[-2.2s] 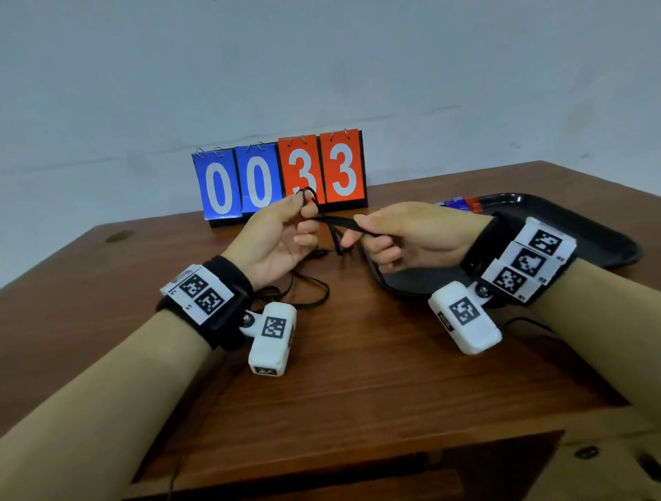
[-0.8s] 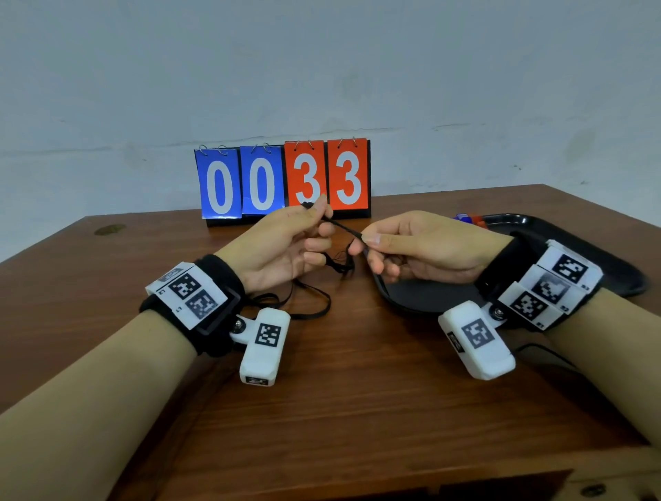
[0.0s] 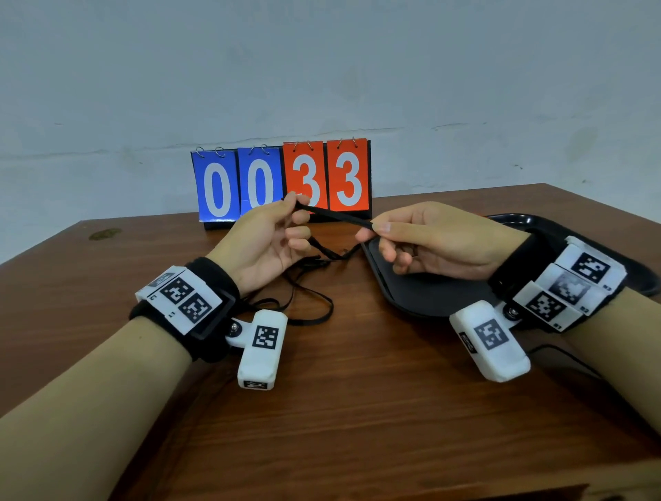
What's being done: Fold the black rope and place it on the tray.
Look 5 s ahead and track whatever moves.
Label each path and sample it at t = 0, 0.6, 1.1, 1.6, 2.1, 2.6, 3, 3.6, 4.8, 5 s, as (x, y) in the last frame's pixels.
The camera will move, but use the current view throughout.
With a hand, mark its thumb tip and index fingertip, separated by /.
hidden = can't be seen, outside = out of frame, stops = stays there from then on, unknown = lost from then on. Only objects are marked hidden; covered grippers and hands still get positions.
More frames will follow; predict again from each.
black rope: (330, 215) (333, 226) (347, 237) (326, 215) (324, 203) (337, 196) (346, 199) (384, 194) (434, 245) (434, 245)
left hand: (295, 196)/(308, 202) (308, 189)/(308, 210) (327, 200)/(338, 225) (275, 170)/(295, 182) (262, 169)/(282, 181) (279, 180)/(288, 191) (287, 189)/(299, 192) (313, 204)/(334, 214) (325, 219)/(335, 221) (323, 225)/(334, 227)
right hand: (377, 226)/(357, 239) (380, 230)/(379, 244) (374, 246)/(371, 257) (373, 235)/(369, 247) (379, 219)/(374, 234) (404, 195)/(392, 195) (409, 196)/(396, 203) (446, 153)/(422, 171) (482, 177)/(476, 172) (460, 182)/(450, 185)

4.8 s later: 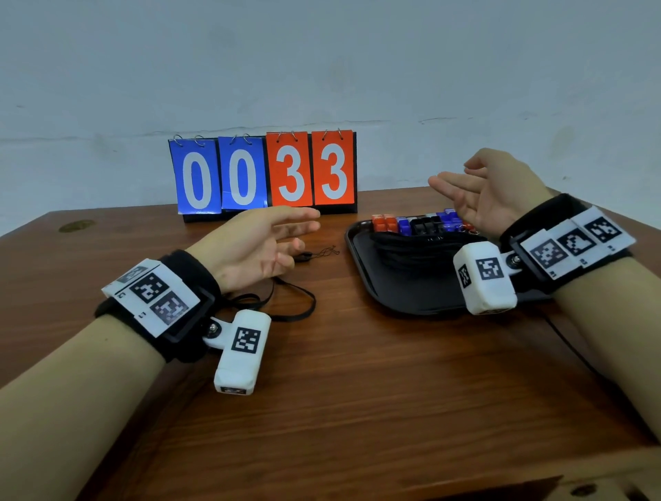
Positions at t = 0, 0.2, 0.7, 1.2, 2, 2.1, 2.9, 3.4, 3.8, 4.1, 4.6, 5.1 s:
black rope: (305, 257) (305, 257) (305, 257) (305, 257) (305, 273) (303, 273) (332, 256) (334, 232) (344, 234) (343, 235) (314, 192) (318, 225)
left hand: (308, 212)/(319, 215) (306, 219)/(317, 221) (320, 245)/(314, 249) (322, 238)/(320, 247) (335, 254)/(335, 265) (334, 253)/(334, 263) (339, 236)/(358, 242) (329, 240)/(344, 254) (336, 236)/(353, 253) (337, 239)/(349, 251) (310, 190)/(322, 210) (319, 180)/(346, 222)
right hand: (466, 171)/(461, 167) (444, 176)/(435, 179) (403, 196)/(391, 201) (388, 204)/(374, 211) (378, 209)/(363, 220) (378, 209)/(362, 220) (368, 231)/(353, 234) (384, 188)/(372, 188) (368, 218)/(345, 218) (365, 226)/(356, 239) (376, 195)/(379, 215) (363, 243)/(361, 259)

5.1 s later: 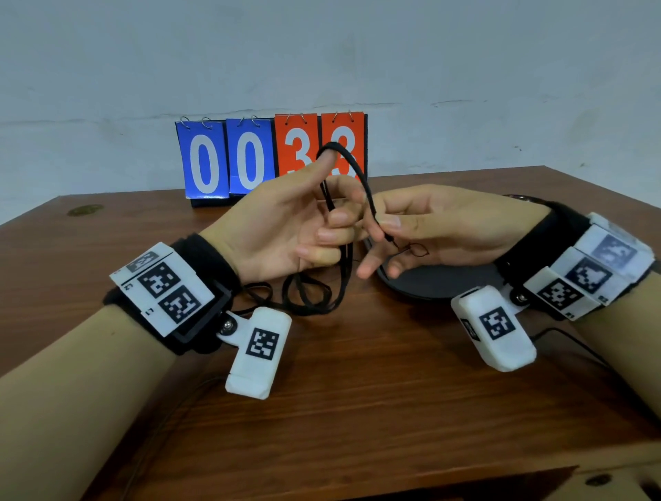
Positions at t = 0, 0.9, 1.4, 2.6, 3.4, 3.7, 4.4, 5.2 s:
black rope: (339, 196) (338, 213) (345, 208) (330, 174) (357, 180) (388, 174) (472, 218) (454, 228)
left hand: (333, 158)/(360, 202) (324, 165)/(335, 181) (332, 170)/(346, 191) (296, 172)/(293, 177) (303, 177)/(301, 182) (322, 178)/(327, 179) (396, 209)/(416, 220) (364, 189)/(370, 196)
right hand: (378, 225)/(375, 242) (373, 235)/(375, 252) (369, 241)/(367, 254) (388, 186)/(388, 203) (423, 163)/(418, 174) (461, 148)/(461, 162) (526, 205)/(528, 220) (516, 210)/(496, 210)

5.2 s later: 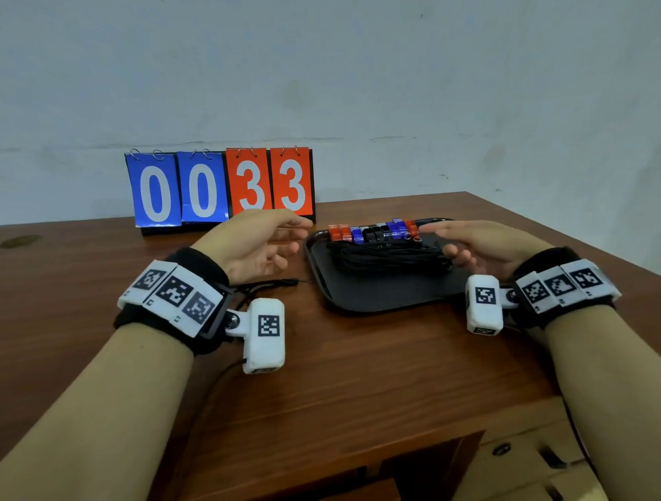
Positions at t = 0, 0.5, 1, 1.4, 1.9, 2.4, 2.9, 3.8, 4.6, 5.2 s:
black rope: (263, 286) (263, 286) (278, 285) (313, 280) (330, 306) (335, 303) (342, 227) (382, 224) (359, 224) (362, 225)
left hand: (306, 219)/(313, 225) (302, 246)/(304, 263) (306, 254)/(299, 277) (332, 225)/(347, 243) (384, 250)/(394, 258) (371, 245)/(380, 250) (352, 201)/(357, 207) (354, 197)/(378, 205) (319, 204)/(330, 202) (319, 219)/(326, 213)
right hand: (432, 233)/(419, 233) (427, 241)/(402, 226) (422, 233)/(398, 236) (418, 232)/(391, 232) (410, 234)/(394, 240) (428, 209)/(424, 216) (405, 239)/(381, 242) (401, 247)/(400, 266) (411, 220)/(390, 225) (418, 213)/(405, 217)

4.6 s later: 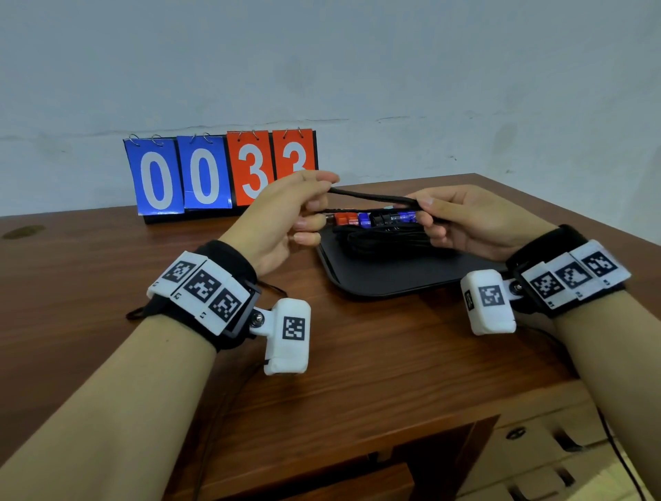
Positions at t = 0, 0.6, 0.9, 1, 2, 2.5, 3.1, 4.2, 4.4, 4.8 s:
black rope: (370, 201) (372, 203) (377, 204) (378, 204) (399, 217) (400, 227) (387, 235) (387, 235) (387, 235) hidden
black rope: (137, 313) (137, 313) (137, 313) (137, 313) (137, 313) (137, 313) (137, 313) (274, 293) (275, 291) (280, 261)
left hand: (325, 185)/(337, 182) (325, 201)/(332, 195) (329, 200)/(334, 198) (330, 201)/(337, 201) (355, 225)/(354, 224) (348, 221)/(353, 221) (315, 209)/(328, 217) (277, 239)/(253, 255) (280, 237)/(260, 257) (278, 231)/(285, 224)
right hand: (421, 201)/(398, 206) (428, 193)/(414, 198) (427, 185)/(438, 201) (430, 188)/(433, 199) (437, 200)/(436, 211) (442, 204)/(441, 210) (432, 204)/(419, 211) (415, 217)/(400, 230) stops

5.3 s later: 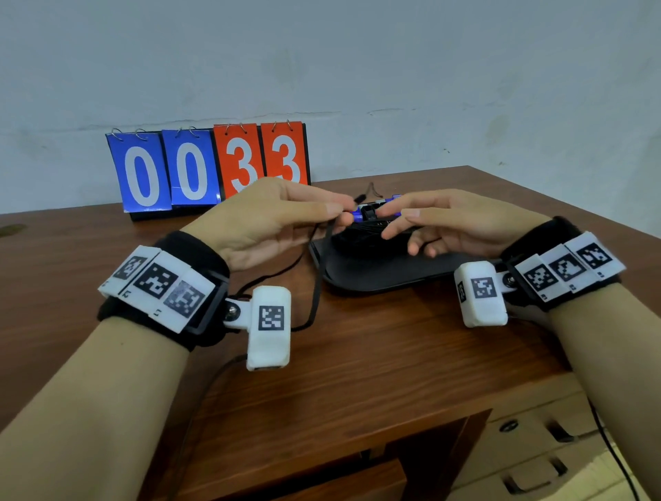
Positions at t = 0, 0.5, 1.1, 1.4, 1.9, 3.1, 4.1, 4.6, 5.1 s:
black rope: (315, 263) (350, 277) (333, 270) (322, 242) (339, 197) (359, 197) (364, 189) (380, 201) (386, 218)
left hand: (335, 212)/(350, 204) (366, 248)/(371, 232) (363, 239)/(379, 250) (345, 215)/(361, 235) (327, 196)/(336, 216) (345, 163)/(350, 151) (316, 200)/(323, 190) (326, 216)/(324, 201) (337, 220)/(336, 220)
right hand: (407, 212)/(382, 213) (391, 220)/(382, 221) (395, 221)/(392, 227) (401, 199)/(406, 208) (427, 165)/(428, 172) (387, 241)/(385, 246) (416, 181)/(418, 184) (429, 187)/(428, 191) (432, 201)/(429, 208)

